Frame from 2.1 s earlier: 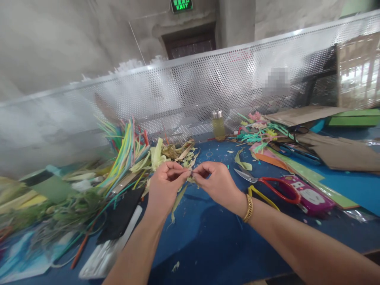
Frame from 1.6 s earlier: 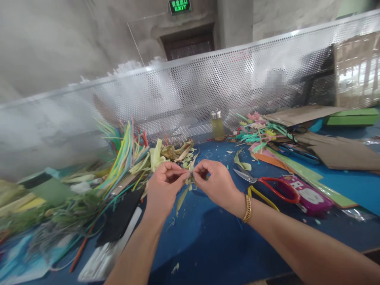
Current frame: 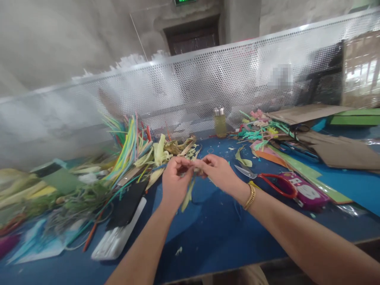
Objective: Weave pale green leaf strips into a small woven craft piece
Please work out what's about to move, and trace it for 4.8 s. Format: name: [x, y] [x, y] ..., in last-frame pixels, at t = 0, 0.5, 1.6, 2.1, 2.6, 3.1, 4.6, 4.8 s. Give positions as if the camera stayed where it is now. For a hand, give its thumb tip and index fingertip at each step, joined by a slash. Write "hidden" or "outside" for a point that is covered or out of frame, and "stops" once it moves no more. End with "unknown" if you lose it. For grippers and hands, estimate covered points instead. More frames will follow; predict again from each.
pale green woven leaf strips: [194, 171] [200, 182] [196, 192] [197, 193] [198, 191] [198, 188] [202, 193] [201, 195]
left hand: [195, 167]/[188, 165] [201, 179]/[195, 176] [197, 189]/[197, 193] [197, 189]/[197, 192] [194, 188]/[194, 188] [197, 190]/[196, 188] [198, 190]/[201, 185] [198, 189]/[200, 188]
right hand: [196, 165]/[201, 169] [203, 185]/[204, 179] [198, 191]/[201, 189] [200, 191]/[204, 186] [201, 191]/[205, 186] [200, 193]/[201, 191] [203, 184]/[205, 188] [203, 185]/[204, 189]

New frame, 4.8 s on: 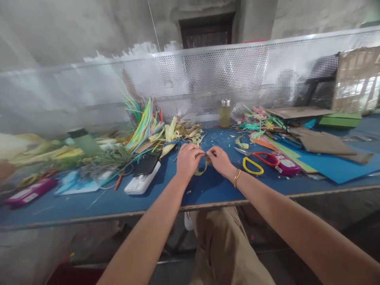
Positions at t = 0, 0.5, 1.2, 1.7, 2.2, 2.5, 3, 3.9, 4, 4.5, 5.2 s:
right hand: [207, 153]/[209, 156] [208, 154]/[210, 156] [209, 154]/[209, 157] [209, 154]/[210, 157] [208, 154]/[210, 157] [209, 154]/[210, 156] [209, 154]/[211, 156] [207, 155]/[208, 159] [207, 155]/[207, 160] [208, 155]/[204, 157] [205, 159]/[206, 149]

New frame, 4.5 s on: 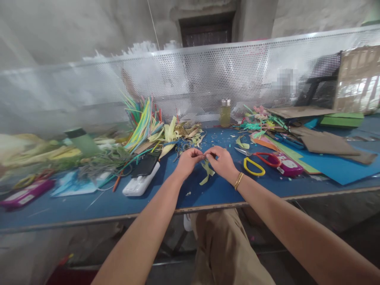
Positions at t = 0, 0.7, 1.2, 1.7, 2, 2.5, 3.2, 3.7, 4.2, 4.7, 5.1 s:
left hand: [208, 157]/[202, 157] [205, 154]/[202, 155] [206, 155]/[202, 156] [206, 158]/[203, 159] [206, 158]/[203, 158] [205, 158]/[201, 158] [205, 157]/[196, 153] stops
right hand: [208, 155]/[205, 158] [205, 159]/[206, 149] [206, 157]/[204, 156] [208, 157]/[207, 159] stops

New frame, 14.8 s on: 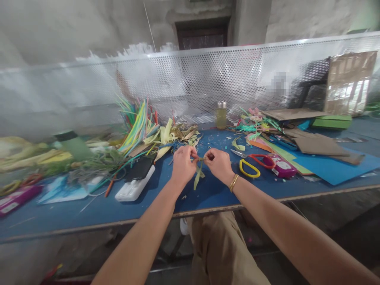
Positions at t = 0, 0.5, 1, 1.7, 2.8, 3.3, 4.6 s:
pale green woven leaf strips: [199, 165] [199, 156] [200, 152] [200, 150] [203, 152] stops
left hand: [195, 159]/[196, 156] [195, 156]/[195, 153] [200, 156]/[201, 158] [203, 154]/[205, 156] [208, 160]/[204, 163] [203, 158]/[203, 162] [204, 159]/[203, 155]
right hand: [206, 159]/[206, 161] [202, 159]/[202, 162] [202, 157]/[201, 161] [204, 157]/[201, 152] [205, 154]/[206, 155] stops

